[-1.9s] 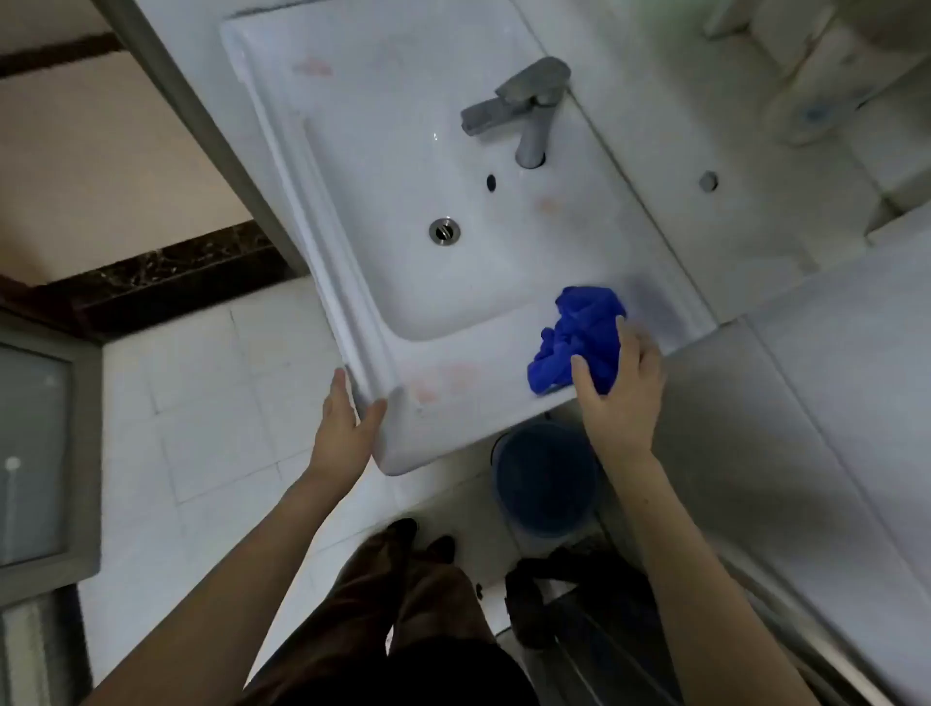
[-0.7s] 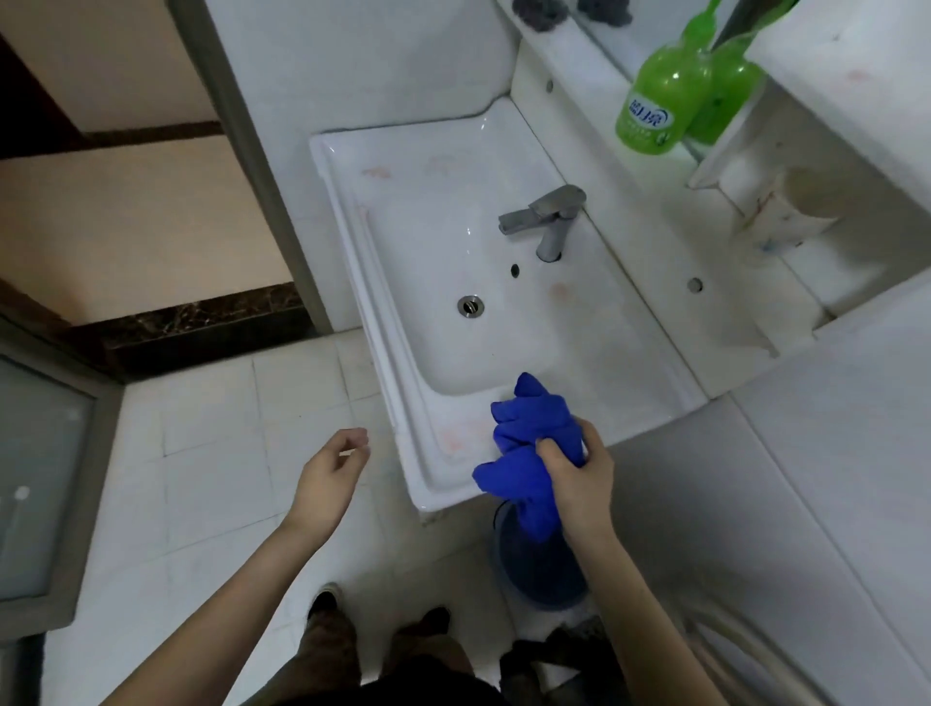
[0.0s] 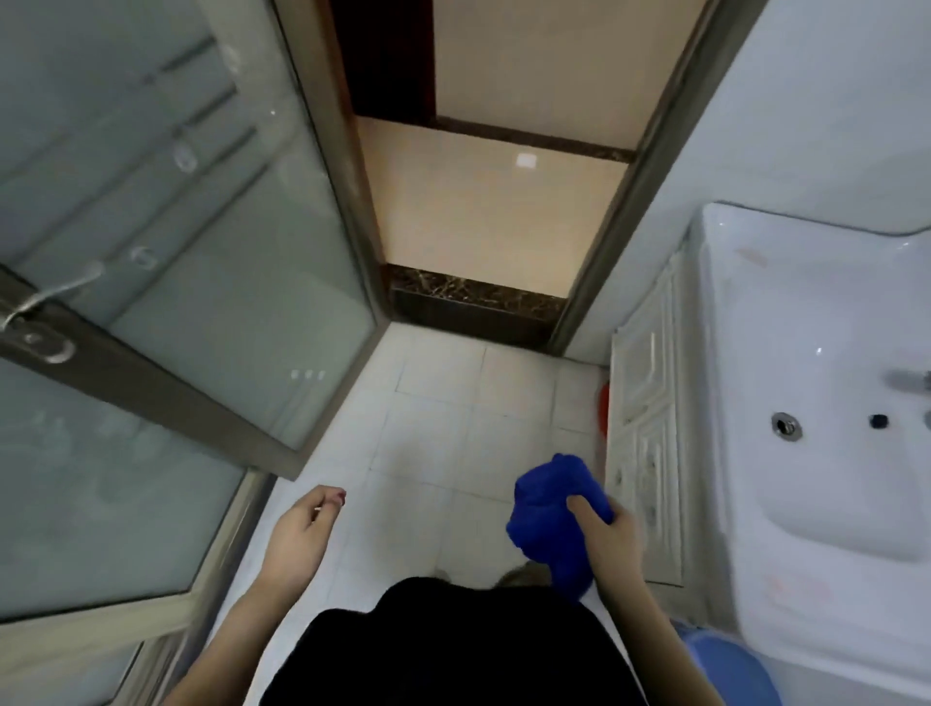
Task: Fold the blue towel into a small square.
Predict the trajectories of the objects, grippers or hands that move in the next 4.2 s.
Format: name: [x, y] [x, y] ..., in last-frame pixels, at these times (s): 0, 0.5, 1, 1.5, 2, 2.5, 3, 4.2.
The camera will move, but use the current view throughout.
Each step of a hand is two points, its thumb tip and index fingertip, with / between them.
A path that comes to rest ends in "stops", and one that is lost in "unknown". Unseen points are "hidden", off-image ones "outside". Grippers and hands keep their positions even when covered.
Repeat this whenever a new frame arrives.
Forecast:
blue towel: [556, 518] [561, 370] [591, 248] [624, 258] [703, 339] [852, 350] [763, 392] [785, 390]
left hand: [334, 502]/[351, 505] [401, 365]/[410, 366] [460, 216]/[467, 220] [555, 171]/[556, 180] [668, 245]/[664, 249] [809, 292]/[807, 302] [767, 385]/[782, 387] [796, 370]/[793, 368]
right hand: [572, 502]/[575, 498] [568, 351]/[572, 353] [602, 239]/[607, 236] [644, 256]/[640, 265] [723, 346]/[721, 347] [868, 359]/[880, 360] [769, 393]/[787, 401] [805, 416]/[816, 424]

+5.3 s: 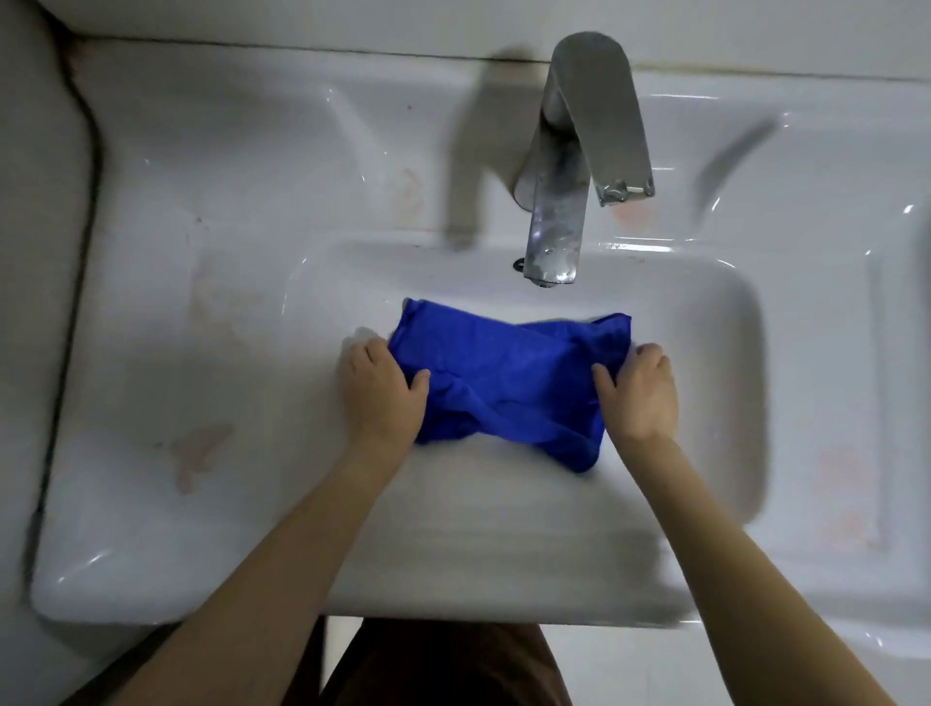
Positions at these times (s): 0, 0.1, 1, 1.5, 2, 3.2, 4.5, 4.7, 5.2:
blue towel: [509, 378] [508, 378] [503, 428] [511, 442] [540, 386] [511, 375] [510, 360] [507, 359] [514, 383]
left hand: [422, 370]/[383, 354] [428, 387]/[382, 381] [407, 436]/[406, 442] [399, 450]/[390, 475] [379, 335]/[390, 345] [414, 350]/[415, 361] [416, 331]/[420, 299] [413, 372]/[394, 355] [424, 426]/[421, 405]
right hand: [600, 364]/[631, 361] [581, 389]/[625, 397] [572, 510]/[591, 506] [618, 471]/[646, 496] [704, 357]/[697, 376] [616, 361]/[619, 367] [606, 338]/[618, 311] [588, 384]/[615, 373] [602, 411]/[604, 390]

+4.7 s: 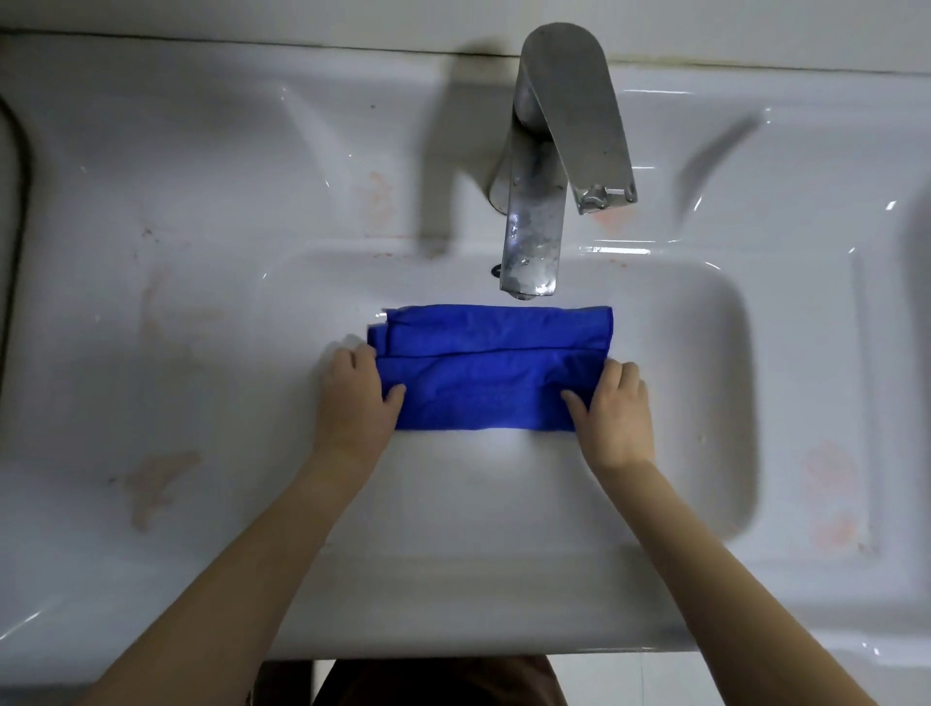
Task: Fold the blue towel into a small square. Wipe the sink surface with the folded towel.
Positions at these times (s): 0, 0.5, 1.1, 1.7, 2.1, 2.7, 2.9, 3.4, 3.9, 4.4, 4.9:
blue towel: [490, 368] [498, 393] [492, 389] [438, 388] [432, 386] [536, 385] [505, 374] [507, 383] [471, 384] [221, 271] [135, 281]
left hand: [392, 385]/[372, 368] [405, 442]/[401, 420] [379, 371]/[377, 357] [373, 405]/[374, 358] [361, 406]/[370, 356] [378, 409]/[395, 375] [378, 412]/[396, 376] [376, 414]/[383, 374] [358, 411]/[360, 380] [82, 576]/[98, 555] [67, 603]/[110, 590]
right hand: [575, 391]/[602, 378] [590, 418]/[591, 397] [590, 374]/[626, 381] [466, 391]/[475, 371] [478, 388]/[496, 376] [575, 387]/[588, 364] [495, 406]/[507, 376] [514, 378]/[543, 371] [479, 372]/[491, 384] [223, 262]/[214, 229] [127, 288]/[143, 256]

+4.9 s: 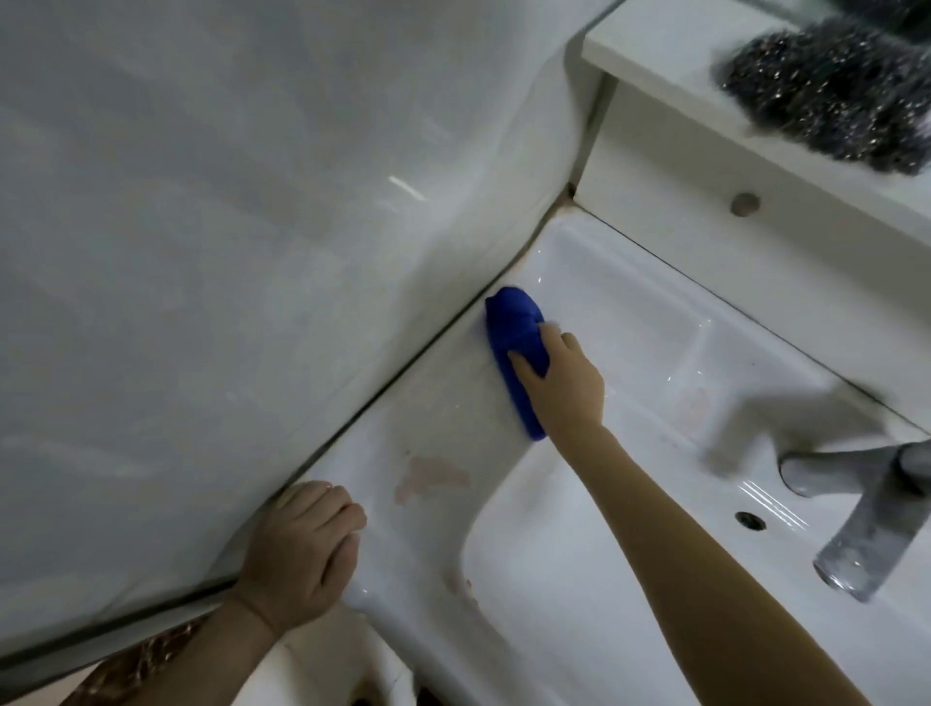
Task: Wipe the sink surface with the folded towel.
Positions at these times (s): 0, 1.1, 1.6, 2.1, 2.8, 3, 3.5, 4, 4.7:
blue towel: [518, 349] [532, 329] [556, 329] [543, 330] [438, 449] [529, 354] [484, 380] [408, 569] [419, 459]
left hand: [356, 519]/[359, 526] [357, 523]/[365, 523] [355, 523]/[365, 520] [353, 521]/[358, 520] [353, 529]/[347, 534] [361, 536]/[348, 543] [344, 591]/[337, 536] [301, 570]/[297, 530] [360, 590]/[346, 545]
right hand: [515, 352]/[531, 339] [516, 326]/[549, 326] [541, 322]/[566, 329] [535, 318]/[563, 322] [428, 453]/[456, 433] [518, 340]/[546, 340] [475, 372]/[503, 372] [386, 566]/[398, 545] [410, 469]/[435, 452]

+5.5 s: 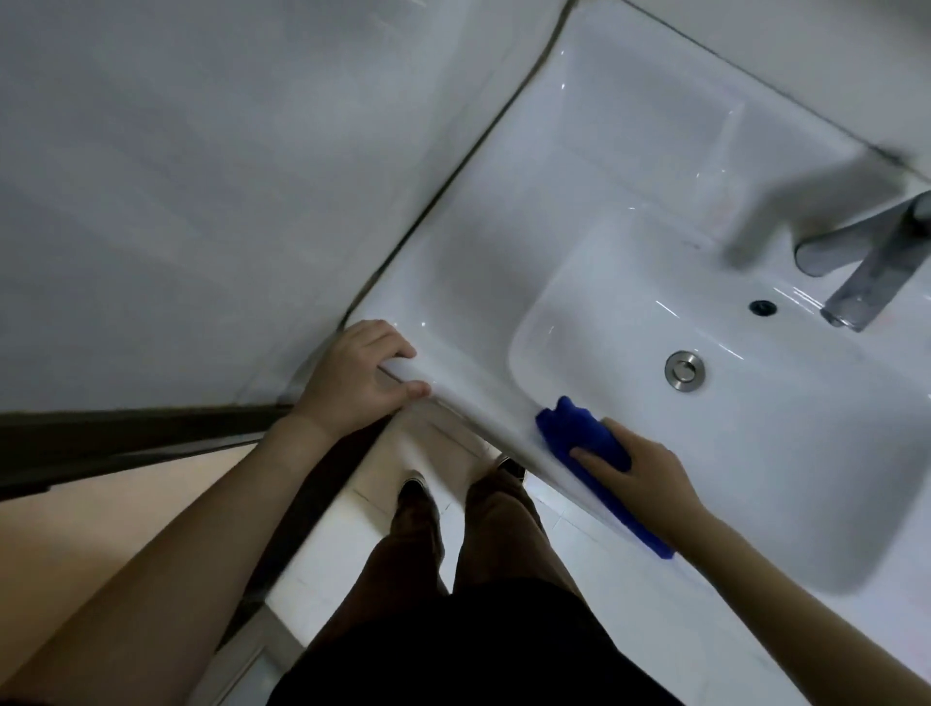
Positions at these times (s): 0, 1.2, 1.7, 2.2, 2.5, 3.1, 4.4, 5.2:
blue towel: [596, 460] [604, 465] [504, 396] [596, 465] [765, 581] [763, 575] outside [720, 540]
left hand: [428, 385]/[406, 361] [426, 389]/[405, 368] [426, 387]/[409, 365] [508, 442]/[497, 411] [573, 484]/[552, 465] [579, 483]/[556, 463] [579, 481]/[577, 479] [538, 465]/[540, 444]
right hand: [576, 450]/[580, 441] [591, 451]/[611, 476] [492, 392]/[512, 409] [589, 459]/[605, 477] [759, 566]/[776, 596] [752, 564]/[766, 588] outside [719, 535]/[715, 572]

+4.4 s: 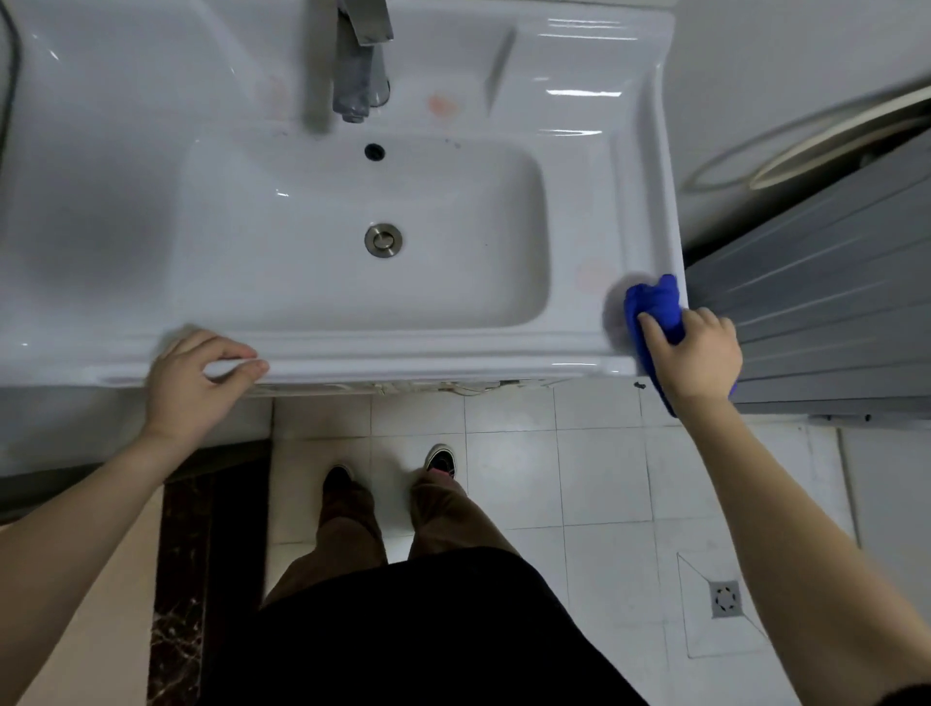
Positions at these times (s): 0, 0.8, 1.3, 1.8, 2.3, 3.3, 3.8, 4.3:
blue towel: [659, 329] [404, 328] [339, 327] [266, 332] [251, 331] [363, 327] [500, 328] [607, 326]
left hand: [263, 358]/[258, 358] [236, 372]/[234, 356] [142, 378]/[148, 359] [142, 378]/[147, 357] [148, 376]/[152, 358] [149, 377]/[137, 360] [263, 349]/[253, 309] [463, 368]/[447, 356]
right hand: [645, 315]/[669, 345] [400, 325]/[417, 354] [333, 325]/[351, 358] [262, 331]/[286, 359] [247, 328]/[272, 357] [361, 329]/[380, 354] [499, 322]/[512, 350] [606, 324]/[622, 341]

